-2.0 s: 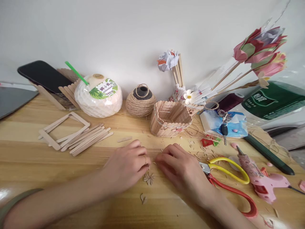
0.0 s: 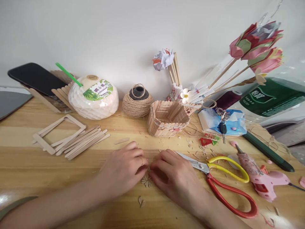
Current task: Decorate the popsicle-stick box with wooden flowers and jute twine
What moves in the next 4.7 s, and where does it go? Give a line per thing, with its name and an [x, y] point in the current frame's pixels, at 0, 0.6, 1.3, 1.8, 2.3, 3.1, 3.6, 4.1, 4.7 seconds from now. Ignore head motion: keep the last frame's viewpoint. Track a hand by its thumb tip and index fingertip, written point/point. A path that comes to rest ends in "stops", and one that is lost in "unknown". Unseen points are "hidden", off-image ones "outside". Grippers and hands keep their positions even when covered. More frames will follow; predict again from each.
left hand: [146, 164]/[145, 169] [146, 164]/[145, 170] [145, 163]/[145, 168] [146, 164]/[145, 170] [146, 164]/[144, 170] [147, 164]/[145, 171] [146, 164]/[144, 171] [143, 157]/[142, 164] [146, 164]/[139, 172]

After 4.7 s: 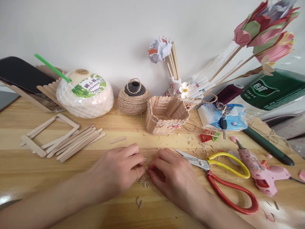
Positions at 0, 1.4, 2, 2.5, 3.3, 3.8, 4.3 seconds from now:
left hand: [143, 163]/[137, 172] [138, 147]/[140, 152] [136, 145]/[138, 149] [131, 142]/[133, 146] [136, 162]/[139, 167] stops
right hand: [152, 167]/[152, 172] [152, 168]/[151, 173] [150, 167]/[149, 172] [148, 160]/[148, 165] [148, 164]/[146, 169] [147, 164]/[146, 170] [146, 166]/[145, 170]

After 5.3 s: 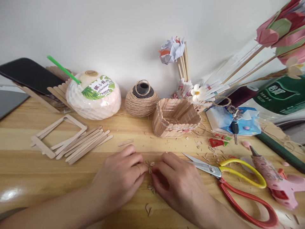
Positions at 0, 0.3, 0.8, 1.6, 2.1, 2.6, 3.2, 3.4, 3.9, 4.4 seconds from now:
left hand: [145, 167]/[147, 174] [144, 167]/[147, 173] [147, 168]/[148, 174] [145, 165]/[147, 171] [143, 166]/[147, 172] [137, 148]/[138, 153] [142, 166]/[144, 157] [142, 174]/[148, 164] [144, 170]/[145, 168] [142, 168]/[145, 161]
right hand: [157, 171]/[156, 177] [159, 170]/[156, 176] [157, 171]/[154, 177] [157, 169]/[152, 172] [156, 169]/[153, 173] [173, 157]/[167, 158] [170, 165]/[167, 161] [162, 173]/[157, 167] [161, 167]/[155, 170] [159, 167]/[153, 168]

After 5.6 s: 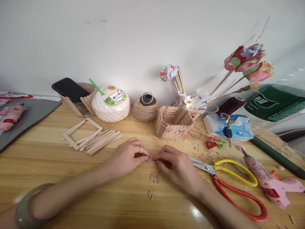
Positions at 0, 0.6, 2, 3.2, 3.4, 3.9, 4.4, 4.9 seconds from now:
left hand: [146, 156]/[149, 158] [146, 155]/[149, 158] [147, 155]/[148, 156] [149, 164]/[151, 168] [146, 162]/[149, 166] [146, 157]/[148, 161] [146, 157]/[148, 161] [148, 159]/[149, 163]
right hand: [161, 160]/[153, 161] [160, 161]/[152, 162] [160, 160]/[154, 162] [160, 162]/[155, 165] [160, 164]/[157, 166] [158, 163]/[155, 164] [158, 161]/[155, 165] [158, 160]/[154, 163]

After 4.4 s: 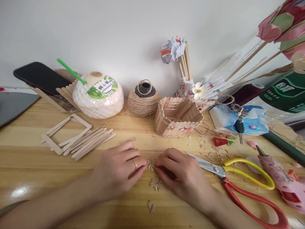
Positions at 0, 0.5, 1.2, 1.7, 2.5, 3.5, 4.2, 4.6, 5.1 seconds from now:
left hand: [144, 162]/[147, 166] [147, 164]/[148, 167] [147, 164]/[149, 168] [147, 165]/[149, 168] [148, 164]/[149, 167] [148, 163]/[148, 169] [148, 165]/[145, 163] [149, 164]/[144, 161] [141, 152]/[141, 154]
right hand: [159, 165]/[156, 170] [159, 164]/[154, 167] [160, 166]/[153, 167] [158, 164]/[155, 169] [159, 164]/[154, 166] [156, 166]/[154, 170] [161, 168]/[157, 171] [158, 170]/[153, 173] [174, 157]/[166, 159]

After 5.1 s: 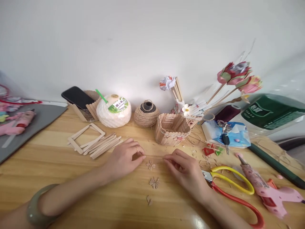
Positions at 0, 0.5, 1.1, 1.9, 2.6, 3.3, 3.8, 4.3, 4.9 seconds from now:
scissors with red and yellow handles: [220, 183] [220, 183] [220, 183] [220, 183] [220, 183] [220, 183] [220, 183] [221, 191] [251, 195]
short cut popsicle stick piece: [132, 146] [132, 146] [132, 146] [132, 146] [132, 146] hidden hidden [133, 143] [165, 149]
left hand: [143, 155]/[143, 157] [144, 157]/[143, 158] [143, 156]/[143, 157] [139, 143]/[138, 140] [130, 135]/[129, 131] [132, 147]/[131, 150] [130, 144]/[134, 144] [134, 144]/[134, 142] [170, 157]/[163, 146]
right hand: [167, 159]/[162, 160] [179, 155]/[173, 154] [175, 153]/[170, 152] [161, 154]/[147, 142] [193, 166]/[175, 158] [197, 163]/[183, 156] [238, 195]/[215, 179] [231, 200]/[219, 183] [242, 190]/[223, 186]

